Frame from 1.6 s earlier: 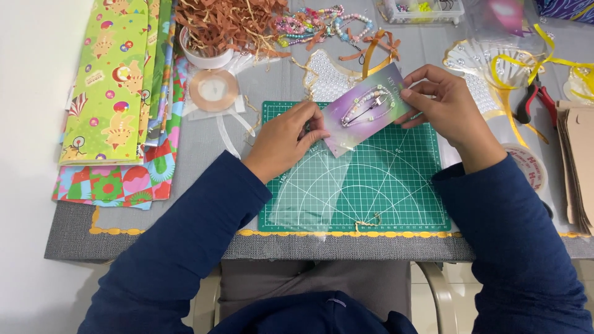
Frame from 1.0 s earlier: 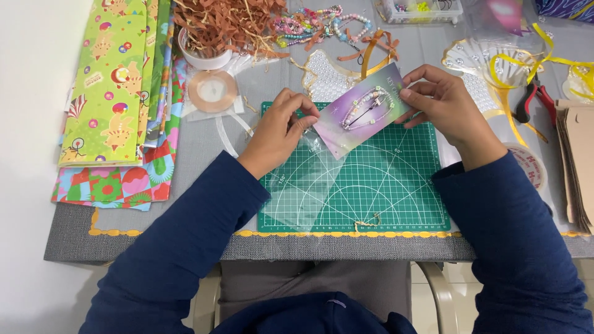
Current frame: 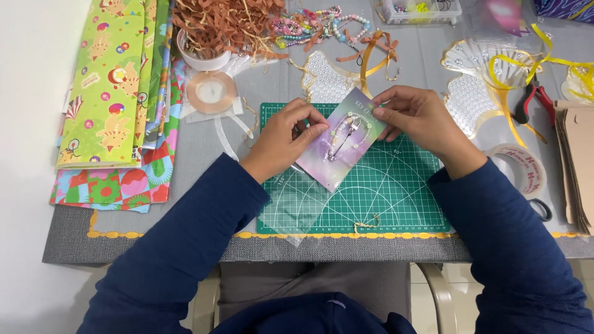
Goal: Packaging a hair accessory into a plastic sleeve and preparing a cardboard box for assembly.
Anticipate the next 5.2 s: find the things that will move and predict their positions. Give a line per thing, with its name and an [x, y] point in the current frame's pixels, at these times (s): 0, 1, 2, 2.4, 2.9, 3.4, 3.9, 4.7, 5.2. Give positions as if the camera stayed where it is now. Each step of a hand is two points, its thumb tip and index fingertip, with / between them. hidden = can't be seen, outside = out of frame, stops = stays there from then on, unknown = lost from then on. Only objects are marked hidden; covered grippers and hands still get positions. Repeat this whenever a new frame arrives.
purple card with beaded accessory: [342, 139] [313, 177] [303, 185] [325, 174] [328, 159] [327, 158] [332, 161] [332, 173] [337, 156]
clear plastic sleeve: [304, 188] [310, 183] [305, 181] [325, 170] [328, 158] [327, 157] [332, 161] [332, 173] [337, 156]
left hand: [325, 124]/[325, 125] [322, 119]/[324, 120] [317, 115]/[319, 117] [308, 106]/[313, 106] [312, 112]/[301, 69] [312, 110]/[317, 97] [313, 116]/[314, 117] [327, 131]/[323, 137] [319, 119]/[311, 88]
right hand: [376, 114]/[370, 106] [347, 139]/[338, 137] [345, 132]/[339, 131] [347, 136]/[344, 101] [360, 116]/[364, 89] [358, 116]/[355, 107] [363, 113]/[362, 113] [344, 128]/[340, 131] [362, 104]/[363, 86]

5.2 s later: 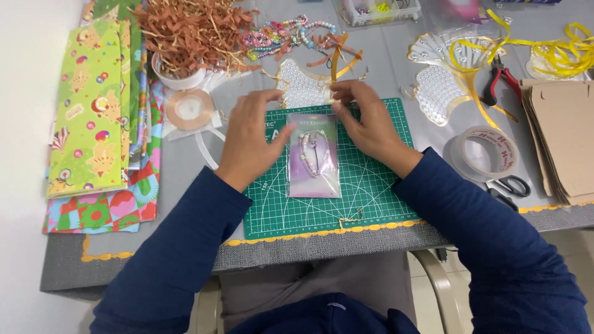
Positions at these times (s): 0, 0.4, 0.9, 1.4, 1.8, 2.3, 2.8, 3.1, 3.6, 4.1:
small tan paper shred: [350, 219] [350, 219] [350, 219] [351, 220] [352, 220] [353, 221] [418, 89] hidden hidden hidden
small clump of brown paper shreds: [340, 49] [340, 49] [340, 49] [340, 49] [340, 49] [340, 49] [340, 49] [344, 52] [294, 78] [284, 74]
left hand: [293, 123]/[281, 94] [335, 197]/[329, 132] [321, 196]/[305, 113] [318, 245]/[308, 203] [315, 247]/[308, 211] [316, 247]/[311, 211] [318, 244]/[310, 209] [318, 243]/[309, 207] [314, 244]/[301, 207] [311, 244]/[297, 208]
right hand: [334, 104]/[332, 87] [333, 104]/[333, 91] [335, 112]/[338, 89] [347, 226]/[344, 206] [346, 223]/[340, 198] [362, 222]/[362, 223] [417, 99]/[420, 85] [365, 58]/[364, 56] [298, 60]/[298, 62] [296, 54]/[299, 63]

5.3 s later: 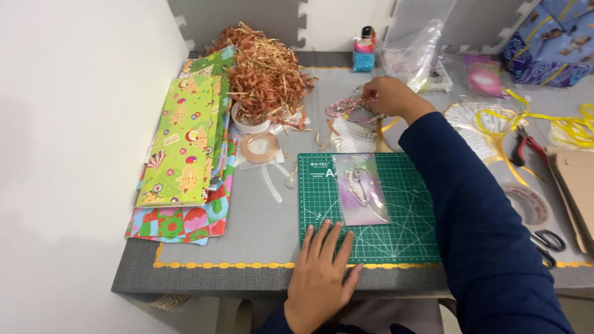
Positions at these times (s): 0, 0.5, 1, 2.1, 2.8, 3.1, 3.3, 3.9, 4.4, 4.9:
purple card with beaded accessory: [360, 189] [360, 189] [360, 189] [360, 189] [359, 183] [340, 133] [332, 112] stops
clear plastic sleeve: [360, 189] [360, 189] [360, 189] [360, 189] [359, 183] [340, 133] [332, 112] stops
bunch of colorful bead strands: [353, 107] [371, 109] stops
flat brown cardboard box blank: [577, 195] [577, 195] [577, 195] [577, 195] [577, 195] [577, 195] [577, 195] [577, 195] [577, 195] outside
left hand: [363, 265]/[353, 234] [364, 266]/[355, 235] [366, 266]/[357, 235] [365, 268]/[355, 236] [373, 254]/[378, 222] [358, 194]/[367, 163] [341, 156]/[337, 147] [337, 143]/[334, 141] [344, 143]/[341, 142] [338, 144]/[334, 144]
right hand: [370, 106]/[366, 102] [390, 95]/[385, 93] [404, 111]/[400, 103] [376, 160]/[366, 146] [416, 252]/[408, 236] [417, 254]/[412, 238] [416, 254]/[411, 239] [423, 248]/[417, 235] outside/[591, 159] [579, 176]/[578, 156]

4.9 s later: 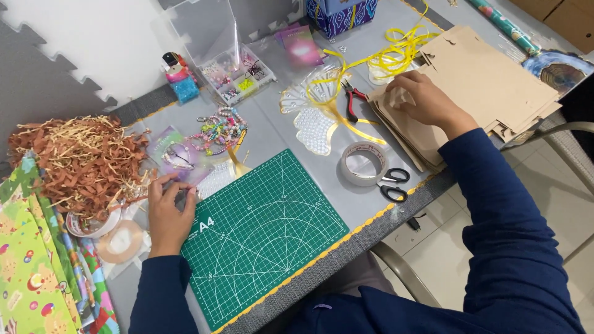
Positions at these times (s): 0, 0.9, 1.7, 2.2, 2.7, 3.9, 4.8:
flat brown cardboard box blank: [473, 85] hidden [275, 87] [202, 210] [201, 223] [229, 204] [224, 200]
left hand: [192, 191]/[189, 192] [183, 188]/[179, 184] [219, 247]/[188, 189] [32, 276]/[9, 219] [54, 247]/[6, 190] [134, 175]/[123, 156] [142, 192]/[144, 162]

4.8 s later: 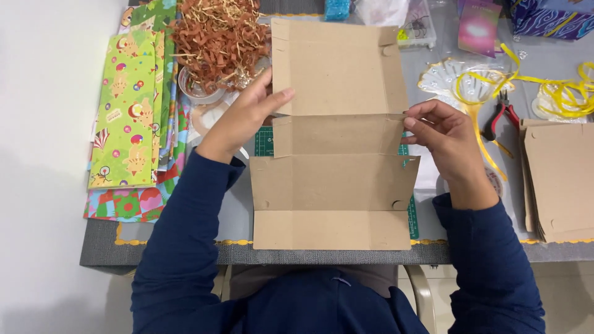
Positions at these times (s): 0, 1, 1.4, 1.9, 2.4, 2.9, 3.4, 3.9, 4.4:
flat brown cardboard box blank: [336, 141] [334, 151] [334, 161] [334, 168] [318, 157] [320, 159] [321, 160] [309, 159] [310, 151]
clear tape roll with red lettering: [492, 184] [492, 184] [492, 184] [492, 184] [492, 184] [492, 184] [492, 184] [492, 184] [476, 188]
left hand: [293, 91]/[298, 62] [279, 119]/[282, 77] [282, 124]/[287, 86] [286, 127]/[292, 91] [283, 116]/[282, 83] [323, 271]/[345, 246] [369, 249]/[382, 246] [263, 250]/[285, 253] [269, 231]/[294, 220]
right hand: [405, 122]/[410, 118] [405, 124]/[394, 118] [407, 128]/[391, 126] [407, 129]/[389, 130] [446, 127]/[441, 121] [521, 167]/[508, 168] [528, 183]/[531, 183] [543, 194]/[531, 192] [469, 214]/[478, 208]

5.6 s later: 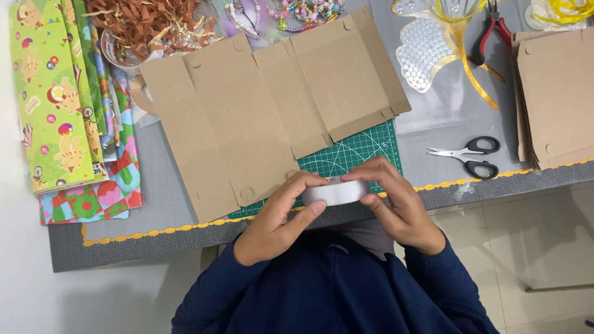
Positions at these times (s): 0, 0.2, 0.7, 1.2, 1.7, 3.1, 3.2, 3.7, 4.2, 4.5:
clear tape roll with red lettering: [335, 192] [340, 182] [320, 174] [320, 175] [321, 177] [328, 178] [328, 177] [326, 172] [342, 172] [337, 178]
left hand: [319, 203]/[333, 185] [321, 206]/[336, 182] [335, 205]/[337, 172] [334, 204]/[335, 170] [337, 204]/[339, 172] [342, 204]/[342, 171] [342, 203]/[341, 170] [342, 198]/[338, 165] [339, 200]/[329, 152] [345, 182]/[345, 174]
right hand: [366, 193]/[347, 175] [376, 173]/[360, 153] [349, 189]/[346, 186] [351, 186]/[348, 182] [353, 185]/[349, 182] [358, 177]/[356, 177] [357, 182]/[355, 177] [356, 175]/[353, 173] [372, 169]/[366, 173] [360, 179]/[356, 179]

